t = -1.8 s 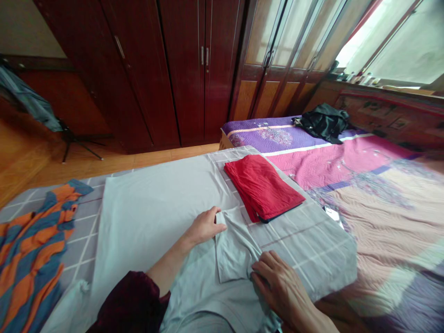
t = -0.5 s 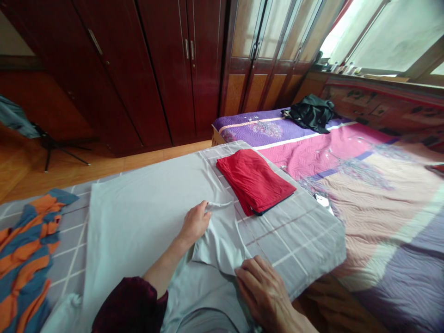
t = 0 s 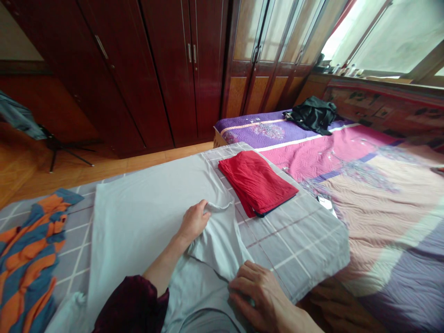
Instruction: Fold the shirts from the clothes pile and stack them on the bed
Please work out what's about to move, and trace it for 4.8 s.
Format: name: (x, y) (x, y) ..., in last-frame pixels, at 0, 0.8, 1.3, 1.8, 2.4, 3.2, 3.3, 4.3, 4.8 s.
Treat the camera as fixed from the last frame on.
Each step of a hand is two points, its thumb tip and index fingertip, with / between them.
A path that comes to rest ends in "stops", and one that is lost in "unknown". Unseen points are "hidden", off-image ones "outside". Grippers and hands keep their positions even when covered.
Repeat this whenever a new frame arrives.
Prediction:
light grey T-shirt: (161, 236) (160, 238) (157, 243) (159, 239) (159, 235) (157, 252) (157, 252) (175, 227) (176, 225)
left hand: (207, 213)/(209, 209) (223, 221)/(225, 219) (223, 223)/(225, 221) (235, 237)/(236, 217) (227, 224)/(226, 206) (211, 222)/(209, 199) (190, 221)/(190, 199) outside outside
right hand: (234, 294)/(236, 304) (266, 292)/(249, 269) (264, 295)/(249, 290) (261, 297)/(260, 305) (230, 261)/(226, 249) (219, 253)/(218, 223) (216, 254)/(212, 225) outside outside

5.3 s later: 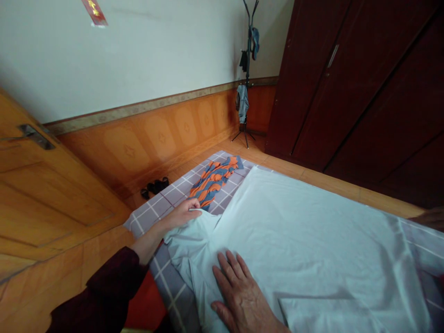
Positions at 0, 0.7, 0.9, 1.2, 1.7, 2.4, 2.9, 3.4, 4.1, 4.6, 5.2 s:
light grey T-shirt: (290, 262) (289, 262) (290, 263) (290, 265) (293, 268) (294, 275) (295, 275) (291, 275) (292, 266) (297, 272) (300, 276)
left hand: (201, 212)/(199, 213) (180, 231)/(177, 229) (180, 235)/(174, 235) (178, 236)/(174, 238) (197, 217)/(192, 215) (230, 219)/(237, 213) (238, 216)/(240, 215) (245, 227)/(249, 212) (260, 185)/(257, 175) (247, 207)/(245, 206) (250, 222)/(255, 210)
right hand: (222, 307)/(211, 270) (219, 312)/(210, 273) outside/(200, 303) outside/(203, 314) outside outside (254, 269)/(247, 270) (247, 273)/(245, 277) (247, 270)/(246, 272) (260, 259)/(254, 250) (257, 257)/(254, 241)

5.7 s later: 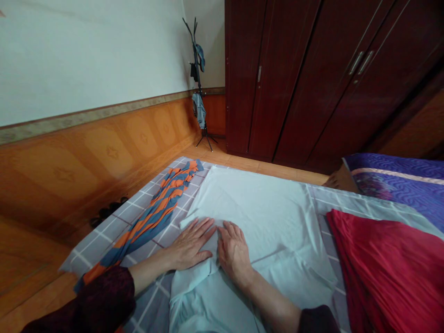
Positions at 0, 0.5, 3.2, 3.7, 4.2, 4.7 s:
light grey T-shirt: (250, 250) (240, 268) (227, 272) (230, 260) (228, 258) (232, 256)
left hand: (210, 255)/(218, 228) outside/(202, 318) (163, 319)/(161, 326) (166, 273)/(166, 273) (184, 251)/(192, 223) (182, 224)/(184, 224)
right hand: (223, 241)/(218, 228) (217, 242)/(214, 233) outside (201, 320)/(198, 304) (203, 248)/(201, 241) (209, 224)/(210, 228)

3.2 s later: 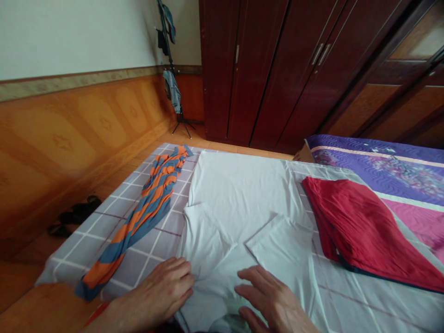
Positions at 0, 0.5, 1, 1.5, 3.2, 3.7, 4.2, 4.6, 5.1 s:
light grey T-shirt: (241, 236) (239, 228) (238, 226) (238, 225) hidden (246, 209) (239, 187) (242, 181) (243, 181)
left hand: (189, 287)/(188, 293) (183, 251)/(181, 252) (194, 231)/(197, 204) (186, 207)/(187, 207) unknown
right hand: (243, 302)/(230, 291) (222, 278)/(217, 268) (215, 223)/(210, 218) (212, 203)/(213, 206) unknown

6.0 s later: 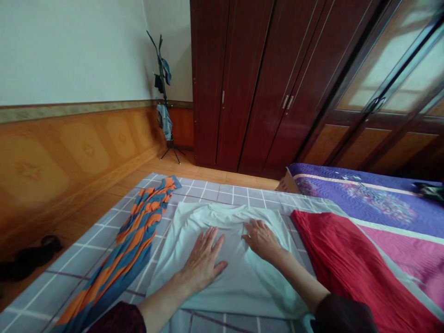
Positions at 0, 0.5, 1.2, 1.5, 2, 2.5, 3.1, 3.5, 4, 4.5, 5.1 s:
light grey T-shirt: (229, 257) (221, 253) (222, 241) (220, 240) (213, 246) (210, 243) (210, 241) (210, 240) (221, 252) (232, 254) (234, 258)
left hand: (223, 265)/(225, 238) (228, 264)/(225, 238) (177, 241)/(176, 244) (174, 253)/(171, 256) (170, 258)/(167, 263) (165, 264)/(158, 271) (165, 267)/(161, 273) (167, 265)/(159, 273) (164, 263)/(156, 269) (235, 298)/(237, 293) (217, 312)/(227, 319)
right hand: (244, 237)/(242, 228) (208, 208)/(207, 203) (202, 209)/(199, 206) (203, 206)/(201, 206) (196, 208)/(196, 212) (194, 207)/(194, 209) (192, 209)/(191, 211) (191, 207)/(190, 210) (192, 215)/(193, 203) (302, 291)/(299, 276) (325, 308)/(317, 303)

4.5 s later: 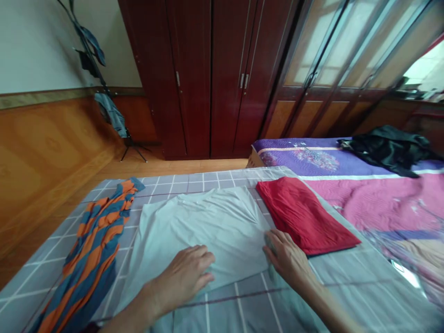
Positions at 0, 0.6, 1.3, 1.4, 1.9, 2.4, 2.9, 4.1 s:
left hand: (211, 275)/(213, 270) (198, 293)/(209, 294) (147, 316)/(151, 311) (143, 323)/(144, 326) (178, 279)/(180, 249) (203, 226)/(201, 208) (194, 220)/(190, 206) (203, 244)/(202, 220)
right hand: (268, 245)/(264, 235) (284, 251)/(279, 249) (271, 257)/(268, 265) (267, 256)/(265, 264) (237, 249)/(240, 225) (217, 227)/(218, 209) (213, 212)/(215, 197) (227, 257)/(221, 236)

